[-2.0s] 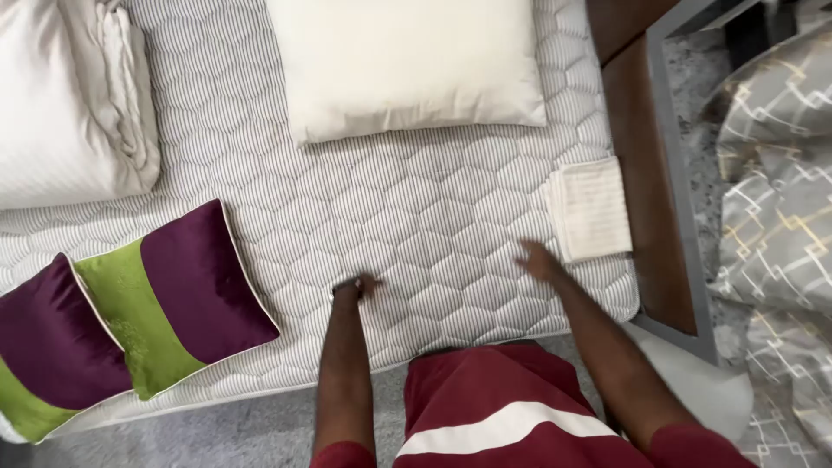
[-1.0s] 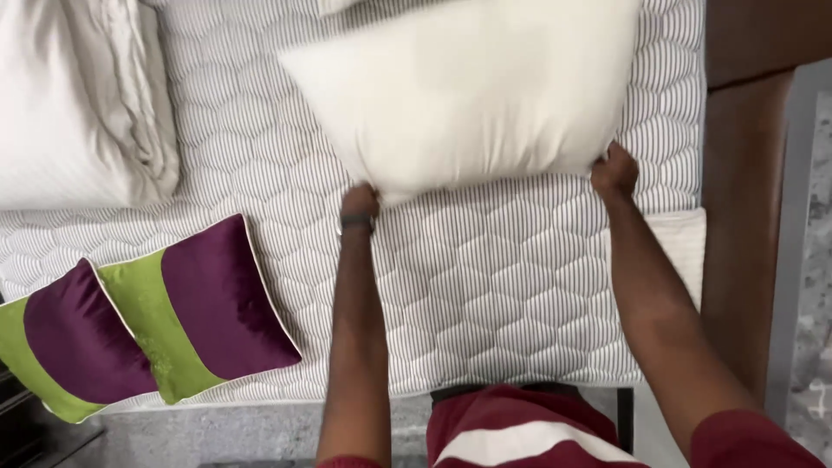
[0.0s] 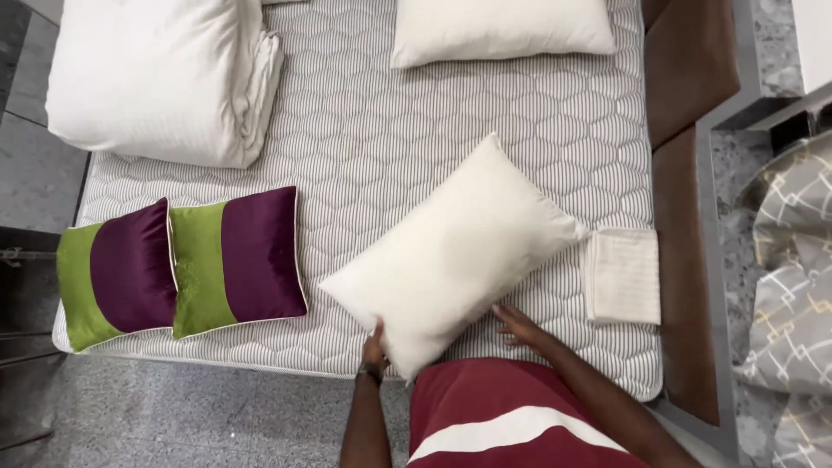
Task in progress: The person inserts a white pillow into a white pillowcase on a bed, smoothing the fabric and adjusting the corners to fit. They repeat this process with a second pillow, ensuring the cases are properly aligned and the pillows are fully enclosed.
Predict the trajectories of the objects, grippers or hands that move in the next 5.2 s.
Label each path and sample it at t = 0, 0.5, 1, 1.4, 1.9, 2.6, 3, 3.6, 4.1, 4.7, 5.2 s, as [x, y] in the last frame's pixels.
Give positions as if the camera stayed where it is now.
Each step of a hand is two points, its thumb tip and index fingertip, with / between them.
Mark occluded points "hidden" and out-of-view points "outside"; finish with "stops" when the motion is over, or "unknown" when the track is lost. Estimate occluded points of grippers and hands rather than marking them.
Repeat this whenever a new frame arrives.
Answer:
white pillow: [452, 257] [442, 290] [472, 269] [464, 239] stops
white pillowcase: [623, 276] [623, 276] [623, 276] [634, 289] [600, 256] [455, 272] [418, 264] [432, 253] [431, 256] [436, 260] [428, 254]
left hand: [419, 336]/[412, 330] [421, 332]/[415, 320] [407, 342]/[414, 339] [465, 340]/[433, 313] [497, 324]/[488, 302] [424, 310]/[425, 306] [346, 290]/[321, 292] [462, 316]/[456, 309] [461, 315]/[454, 313] [414, 306]/[418, 315] [459, 315]/[432, 287]
right hand: [496, 302]/[504, 303] [484, 274]/[499, 255] [572, 350]/[584, 334] [632, 338]/[631, 331] [641, 296]/[642, 290] [495, 308]/[501, 300] [480, 296]/[493, 287] [476, 303]/[478, 309] [472, 307]/[474, 313] [479, 307]/[485, 311] [465, 282]/[468, 276]

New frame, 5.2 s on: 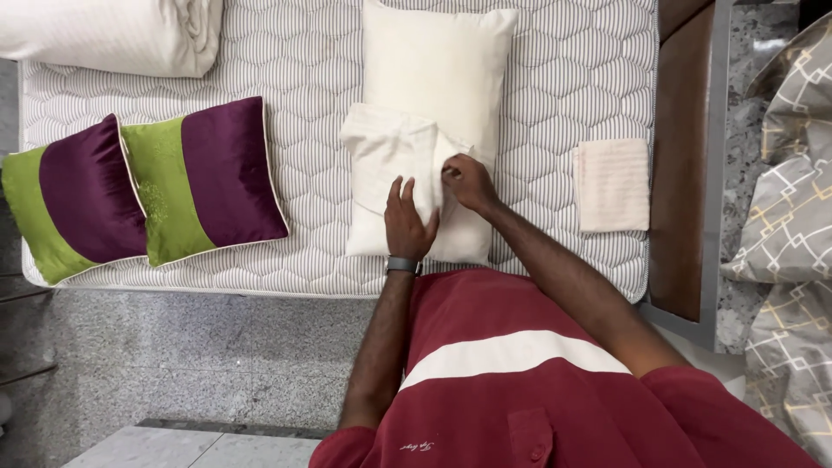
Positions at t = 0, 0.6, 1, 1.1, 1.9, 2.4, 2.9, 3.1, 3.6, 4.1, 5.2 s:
white pillowcase: [400, 156] [424, 135] [469, 174] [486, 172] [467, 183] [496, 182] [477, 177] [472, 182] [459, 209] [457, 202] outside
left hand: [436, 208]/[406, 179] [364, 167]/[361, 145] [356, 154]/[358, 143] [365, 157]/[363, 145] [468, 209]/[462, 187] [464, 215]/[460, 211] [515, 273]/[525, 260] [495, 268]/[506, 262] [410, 263]/[411, 269] [463, 290]/[466, 283] outside
right hand: [441, 176]/[444, 171] [498, 109]/[493, 105] [604, 102]/[605, 93] [608, 105]/[609, 98] [526, 186]/[528, 146] [593, 217]/[594, 203] [506, 231]/[517, 188] [527, 221]/[531, 197] [588, 197]/[584, 187] [489, 208]/[494, 184] outside

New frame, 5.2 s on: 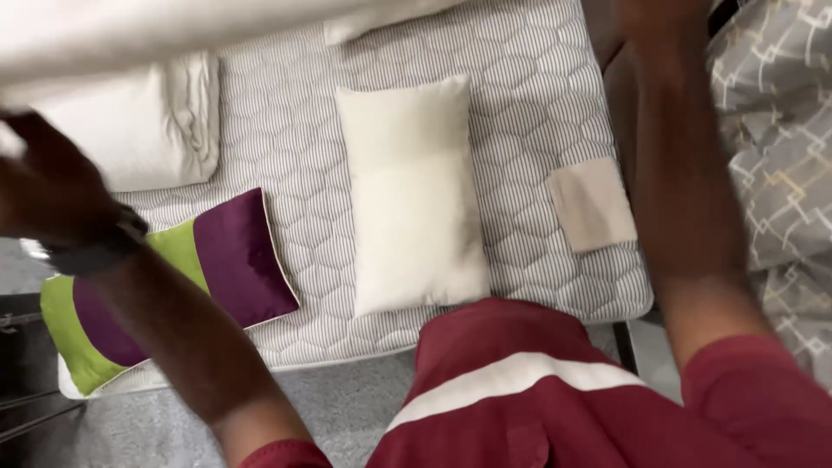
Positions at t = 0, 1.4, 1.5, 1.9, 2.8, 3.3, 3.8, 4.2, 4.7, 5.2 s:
white pillow: [413, 195] [492, 213] [469, 197] [469, 197] [492, 199] [532, 247] [517, 246] [522, 249] [537, 250] [547, 270]
white pillowcase: [195, 29] [389, 154] [389, 154] [380, 157] [390, 156] [380, 181] [323, 129] [336, 167] [333, 172] [351, 174]
left hand: [80, 109]/[91, 112] [482, 295]/[478, 288] [459, 268]/[450, 262] [420, 247]/[405, 241] [354, 186]/[348, 182] [302, 148]/[302, 138] [300, 71]/[304, 60] [349, 200]/[355, 183] [343, 191]/[347, 161] [399, 230]/[412, 197]
right hand: [557, 6]/outside [588, 174]/[608, 184] [610, 162]/[626, 176] [468, 291]/[474, 239] [500, 250]/[501, 250] [592, 282]/[591, 280] [573, 298]/[569, 291] [496, 305]/[492, 242] [503, 265]/[522, 263] [541, 302]/[555, 300]

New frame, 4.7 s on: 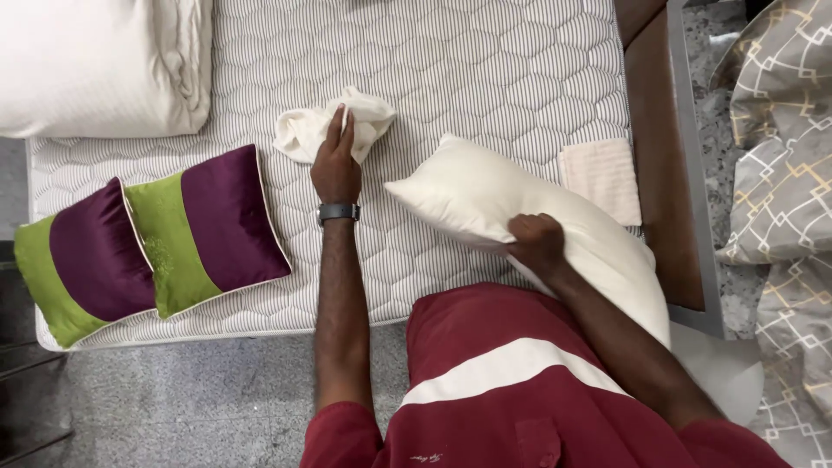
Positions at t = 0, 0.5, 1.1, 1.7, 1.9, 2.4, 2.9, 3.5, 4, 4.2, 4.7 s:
white pillow: [539, 227] [549, 248] [540, 246] [535, 243] [527, 241] [524, 219] [526, 232] [531, 238] [524, 247] stops
white pillowcase: [335, 127] [354, 131] [368, 183] [360, 188] [361, 191] [349, 173] [357, 181] [365, 183] [369, 188] stops
left hand: [344, 148]/[350, 115] [399, 195]/[415, 161] [414, 244]/[440, 220] [445, 223]/[457, 209] [445, 223]/[458, 199] [401, 209]/[373, 196] [413, 193]/[410, 193] [438, 208]/[407, 194] [399, 223]/[381, 202] [410, 241]/[408, 228] [455, 245]/[447, 250]
right hand: [502, 241]/[522, 240] [537, 281]/[552, 280] [530, 267]/[524, 248] [440, 217]/[440, 197] [430, 219]/[412, 181] [412, 190]/[392, 151] [419, 199]/[423, 147] [429, 176]/[420, 154] [453, 209]/[452, 206] [487, 216]/[484, 214] [519, 200]/[525, 207]

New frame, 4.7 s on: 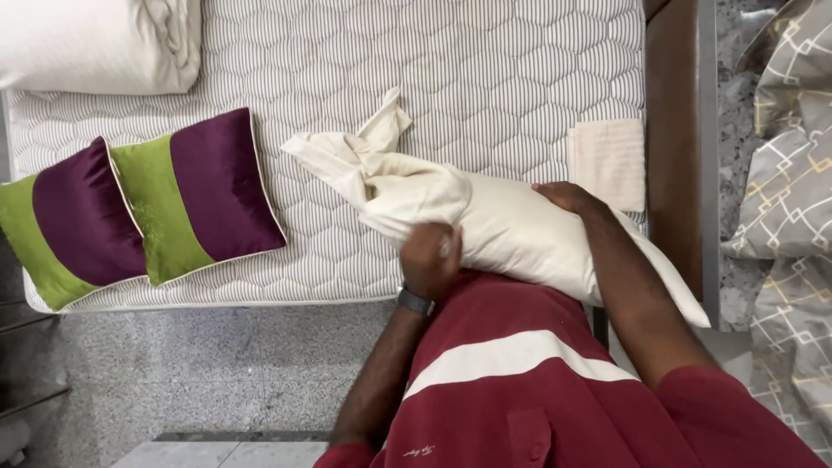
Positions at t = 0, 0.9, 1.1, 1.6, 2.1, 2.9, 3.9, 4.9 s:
white pillow: [533, 237] [581, 200] [537, 182] [514, 196] [521, 195] [496, 211] [503, 223] [496, 219]
white pillowcase: [383, 175] [391, 152] [366, 126] [387, 122] [392, 123] [390, 148] [405, 178] [389, 179]
left hand: [468, 236]/[458, 240] [444, 186]/[405, 172] [418, 151]/[379, 136] [445, 143]/[419, 122] [450, 141]/[449, 136] [422, 186]/[399, 178] [483, 228]/[482, 227] [456, 220]/[445, 215]
right hand: [535, 188]/[540, 195] [558, 157]/[572, 181] [501, 240]/[526, 249] [489, 246]/[508, 245] [472, 212]/[485, 148] [489, 180]/[496, 161] [483, 185]/[489, 161] [523, 181]/[524, 178]

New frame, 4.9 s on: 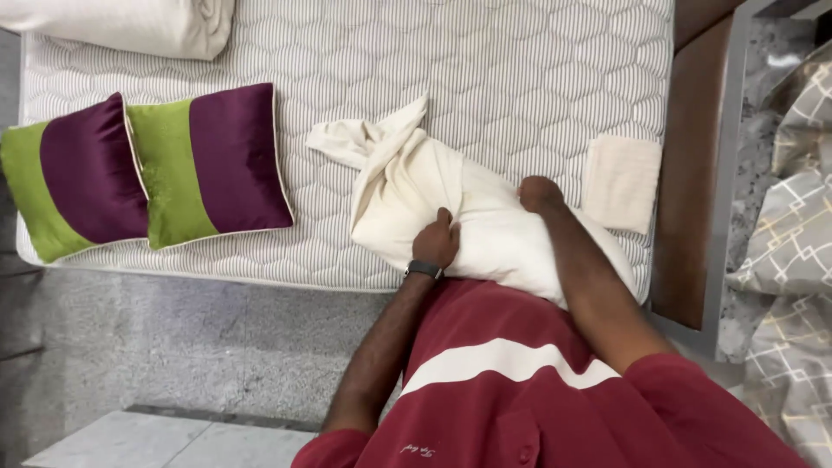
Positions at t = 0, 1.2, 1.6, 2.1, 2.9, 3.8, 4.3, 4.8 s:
white pillow: [494, 227] [552, 195] [543, 224] [482, 176] [493, 194] [487, 189] [517, 199] [500, 163]
white pillowcase: [397, 175] [418, 129] [430, 140] [435, 108] [398, 133] [404, 129] [416, 141] [425, 101]
left hand: [459, 223]/[448, 218] [481, 143]/[483, 131] [505, 163]/[508, 149] [445, 181]/[443, 174] [412, 222]/[405, 216] [450, 160]/[449, 141] [476, 213]/[477, 201] [462, 174]/[465, 163]
right hand: [524, 193]/[525, 190] [540, 209]/[579, 171] [517, 217]/[529, 212] [496, 184]/[502, 179] [558, 156]/[569, 177] [488, 242]/[515, 249] [551, 204]/[572, 172] [536, 186]/[551, 193]

